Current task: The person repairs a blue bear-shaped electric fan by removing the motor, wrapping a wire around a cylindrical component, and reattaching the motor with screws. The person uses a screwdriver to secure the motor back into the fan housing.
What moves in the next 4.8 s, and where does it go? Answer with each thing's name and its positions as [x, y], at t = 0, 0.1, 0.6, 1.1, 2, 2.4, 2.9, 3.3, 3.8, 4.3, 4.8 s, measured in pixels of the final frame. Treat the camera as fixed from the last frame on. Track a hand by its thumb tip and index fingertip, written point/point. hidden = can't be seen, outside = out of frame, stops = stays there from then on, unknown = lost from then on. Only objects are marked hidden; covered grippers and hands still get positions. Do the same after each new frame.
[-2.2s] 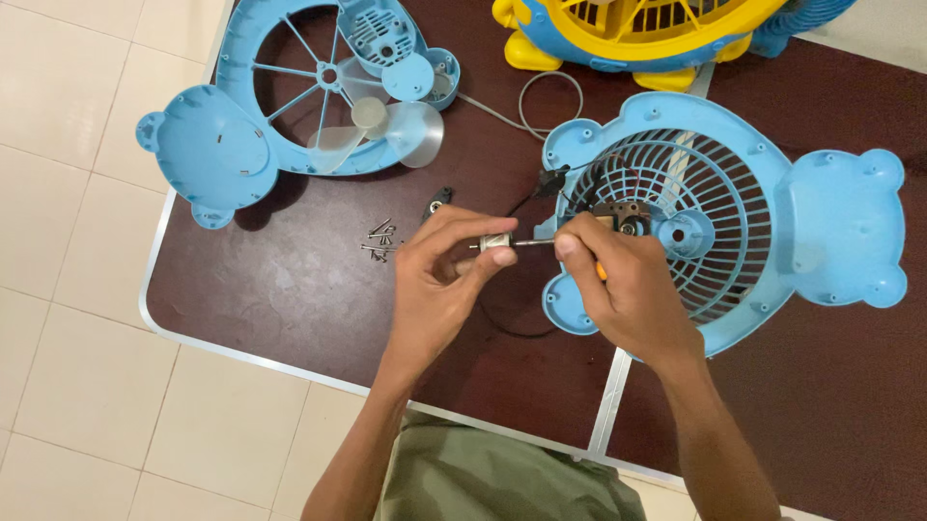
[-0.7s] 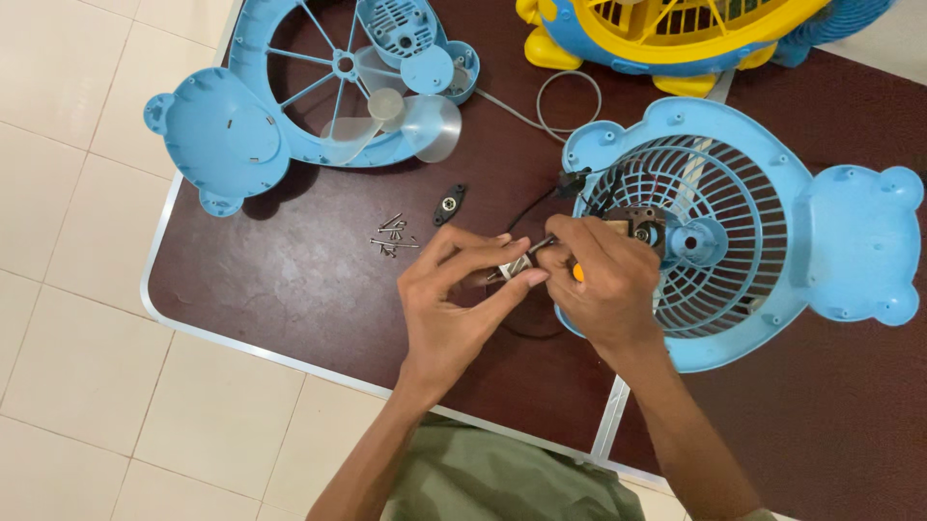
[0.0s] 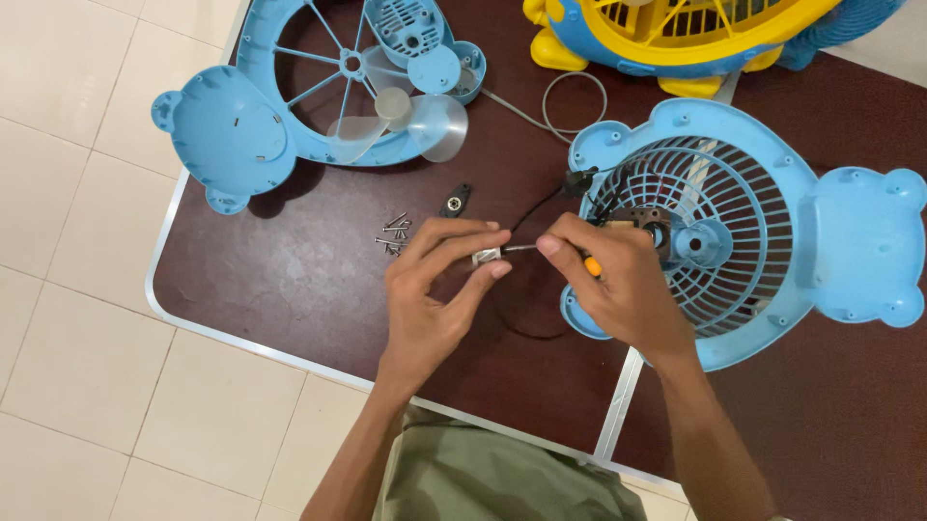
metal motor rotor with shaft: [487, 256] [488, 255] [490, 253] [483, 254] [524, 283] [544, 297] [532, 297] [536, 286] [531, 289] [543, 272] [551, 268]
orange and black screwdriver: [591, 268] [593, 264] [593, 268] [589, 272] [570, 266] [581, 273] [582, 280] [581, 275] [570, 277] [560, 280] [567, 272]
left hand: [506, 264]/[504, 232] [507, 263]/[505, 231] [497, 251]/[504, 225] [501, 262]/[504, 241] [504, 244]/[511, 217] [518, 259]/[517, 233] [513, 254]/[514, 232] [514, 253]/[512, 230] [512, 248]/[510, 232] [510, 250]/[506, 229] [504, 246]/[501, 228]
right hand: [541, 242]/[550, 249] [545, 235]/[558, 251] [537, 241]/[545, 240] [534, 253]/[539, 245] [519, 246]/[524, 233] [519, 266]/[525, 269] [525, 272]/[523, 265] [521, 259]/[520, 242] [518, 263]/[517, 244] [516, 262]/[523, 246] [517, 253]/[526, 245]

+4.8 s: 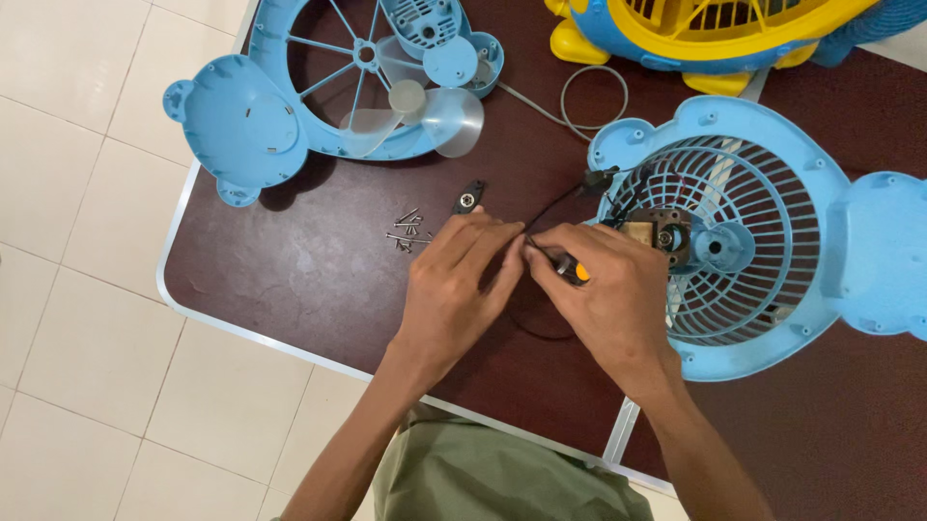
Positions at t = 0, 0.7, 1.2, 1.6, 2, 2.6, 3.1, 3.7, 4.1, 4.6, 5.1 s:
metal motor rotor with shaft: [565, 268] hidden hidden hidden [540, 265] [551, 271] [552, 272] hidden hidden hidden hidden
orange and black screwdriver: [581, 272] [561, 278] [558, 278] [556, 278] [573, 267] [568, 285] [565, 286] hidden hidden hidden [720, 288]
left hand: [517, 244]/[514, 226] [514, 244]/[508, 233] [514, 249]/[507, 234] [512, 249]/[512, 225] [509, 256]/[515, 239] [515, 247]/[508, 224] [512, 240]/[510, 225] [530, 242]/[520, 224] [582, 234]/[583, 208] [651, 265]/[668, 234] [654, 252]/[675, 226]
right hand: [530, 251]/[539, 243] [523, 255]/[540, 251] [526, 260]/[536, 255] [524, 251]/[538, 252] [509, 268]/[527, 244] [521, 256]/[528, 243] [528, 256]/[537, 243] [537, 253]/[540, 228] [591, 241]/[600, 215] [665, 265]/[671, 240] [670, 266]/[668, 248]

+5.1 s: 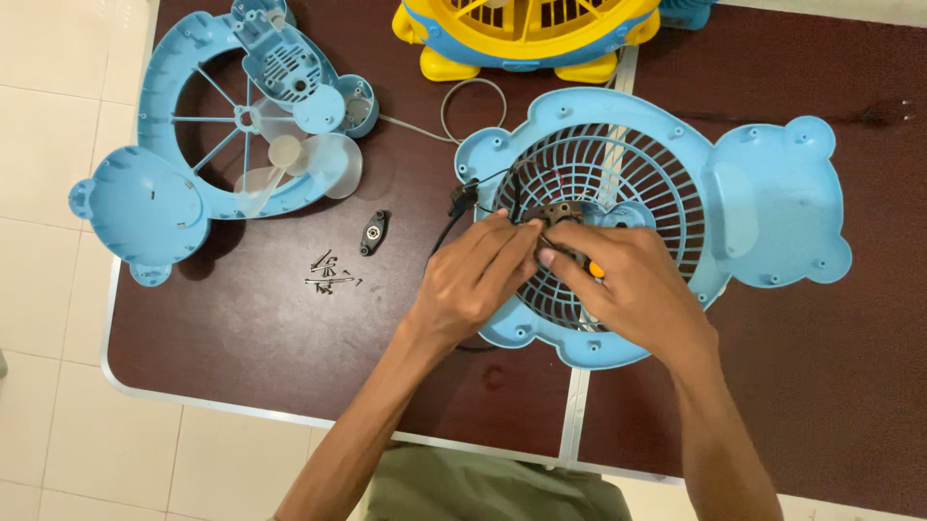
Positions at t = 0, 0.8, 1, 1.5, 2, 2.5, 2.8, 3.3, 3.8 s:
metal motor rotor with shaft: hidden [526, 289] [503, 271] [415, 229] [366, 236] [368, 237] [379, 229] [407, 222] [414, 224]
orange and black screwdriver: [597, 269] [563, 270] [539, 255] [453, 271] [408, 278] [408, 276] [429, 261] [469, 250] [476, 253]
left hand: [529, 248]/[531, 222] [490, 243]/[495, 228] [443, 237]/[447, 222] [401, 262]/[392, 247] [361, 263]/[339, 243] [358, 260]/[345, 244] [370, 247]/[371, 234] [391, 238]/[397, 226] [392, 246]/[400, 233]
right hand: [546, 258]/[546, 241] [504, 271]/[502, 273] [494, 236]/[496, 252] [423, 185]/[423, 204] [381, 195]/[386, 216] [381, 199]/[385, 215] [386, 196]/[393, 214] [420, 195]/[420, 206] [430, 197]/[429, 211]

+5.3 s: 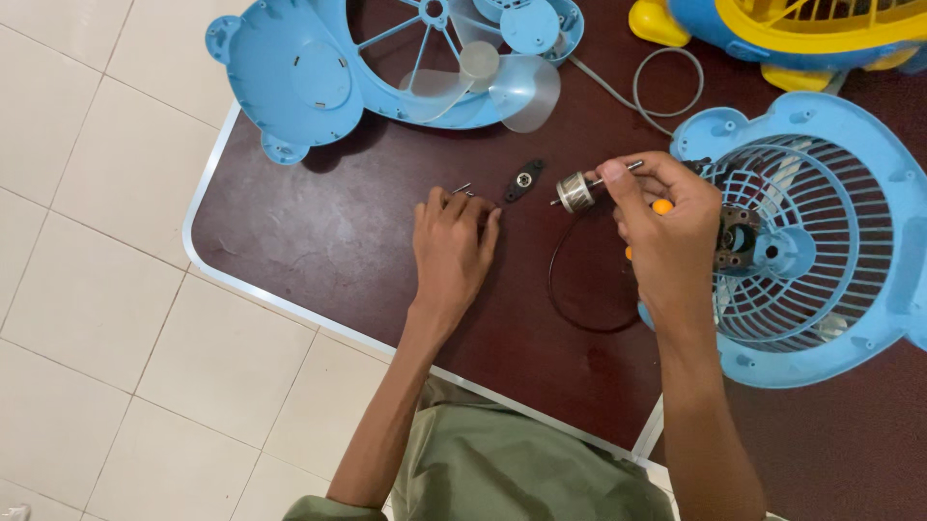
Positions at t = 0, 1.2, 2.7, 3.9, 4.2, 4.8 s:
metal motor rotor with shaft: [577, 192] [574, 271] [593, 263] [562, 224] [564, 191] [580, 201]
orange and black screwdriver: [652, 223] [634, 241] [651, 241] [640, 262] [629, 251] [638, 251]
left hand: [497, 213]/[489, 212] [565, 220]/[567, 202] [579, 210]/[576, 199] [557, 174]/[564, 166] [540, 153]/[546, 136] [567, 189]/[576, 173]
right hand: [609, 166]/[601, 175] [560, 239]/[565, 230] [578, 223]/[578, 215] [590, 228]/[583, 206] [564, 230]/[579, 179] [584, 222]/[587, 187]

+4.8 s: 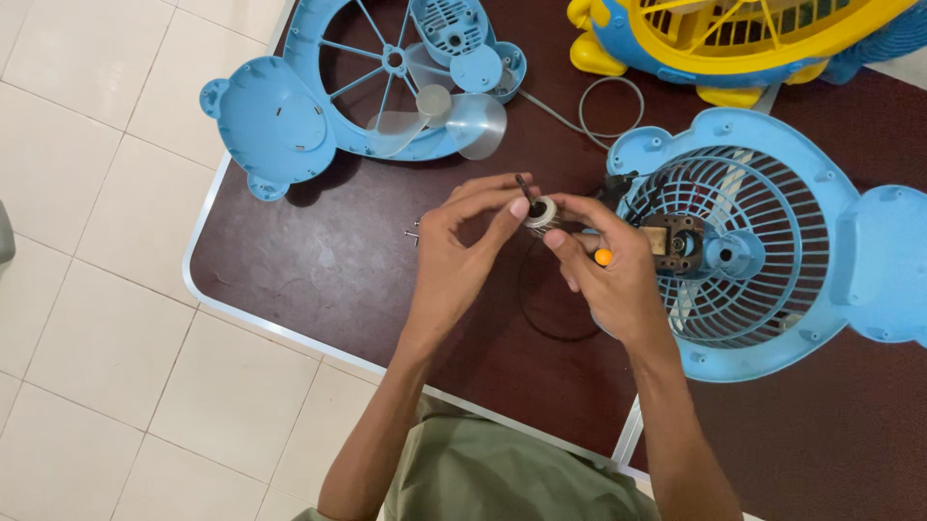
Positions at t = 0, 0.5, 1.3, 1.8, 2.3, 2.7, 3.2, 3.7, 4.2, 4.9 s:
metal motor rotor with shaft: [540, 216] [540, 224] [594, 197] [607, 166] [622, 149] [698, 156] [622, 228] [656, 217] [708, 205] [659, 177]
orange and black screwdriver: [601, 258] [603, 260] [648, 244] [657, 214] [655, 222] [700, 241] [683, 280] [675, 284] [714, 274] [673, 257]
blue bear-shaped fan housing with grille and motor: [743, 249] [743, 249] [743, 249] [743, 249] [754, 232] [785, 238] [777, 225] [801, 190] stops
left hand: [524, 205]/[531, 191] [527, 219]/[525, 211] [575, 240]/[577, 186] [576, 242]/[578, 190] [630, 298]/[628, 250] [620, 280]/[622, 240] [591, 212]/[598, 193] [536, 195]/[545, 176] [537, 293]/[547, 263] [565, 177]/[573, 157]
right hand: [547, 235]/[548, 202] [551, 236]/[542, 213] [599, 211]/[600, 186] [611, 181]/[614, 157] [634, 163]/[624, 144] [712, 177]/[699, 138] [632, 244]/[628, 216] [669, 231]/[668, 209] [724, 218]/[719, 200] [674, 193]/[670, 168]

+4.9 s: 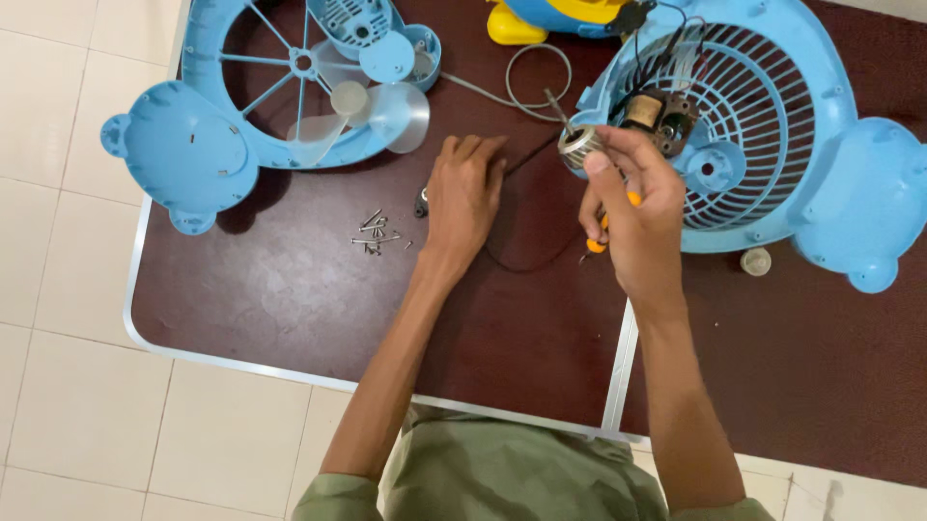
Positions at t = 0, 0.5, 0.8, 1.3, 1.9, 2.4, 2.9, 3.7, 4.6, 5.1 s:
metal motor rotor with shaft: [579, 146] [578, 128] [580, 133] [589, 133] [597, 151] [623, 163] [626, 171] [626, 175] [635, 187] [636, 187]
orange and black screwdriver: [608, 223] [604, 203] [603, 204] [613, 209] [616, 224] [632, 237] [640, 245] [652, 242] [676, 246] [677, 247]
left hand: [498, 162]/[502, 140] [510, 132]/[510, 121] [513, 137]/[506, 128] [535, 160]/[528, 163] [560, 170]/[558, 156] [587, 182]/[585, 155] [592, 186]/[593, 162] [604, 182]/[608, 158] [612, 192]/[611, 173] [614, 188]/[615, 170]
right hand: [596, 160]/[590, 136] [595, 134]/[573, 110] [588, 139]/[585, 123] [595, 146]/[590, 116] [603, 161]/[599, 132] [629, 171]/[620, 146] [634, 185]/[628, 159] [622, 196]/[638, 160] [636, 195]/[650, 195] [629, 200]/[653, 190]

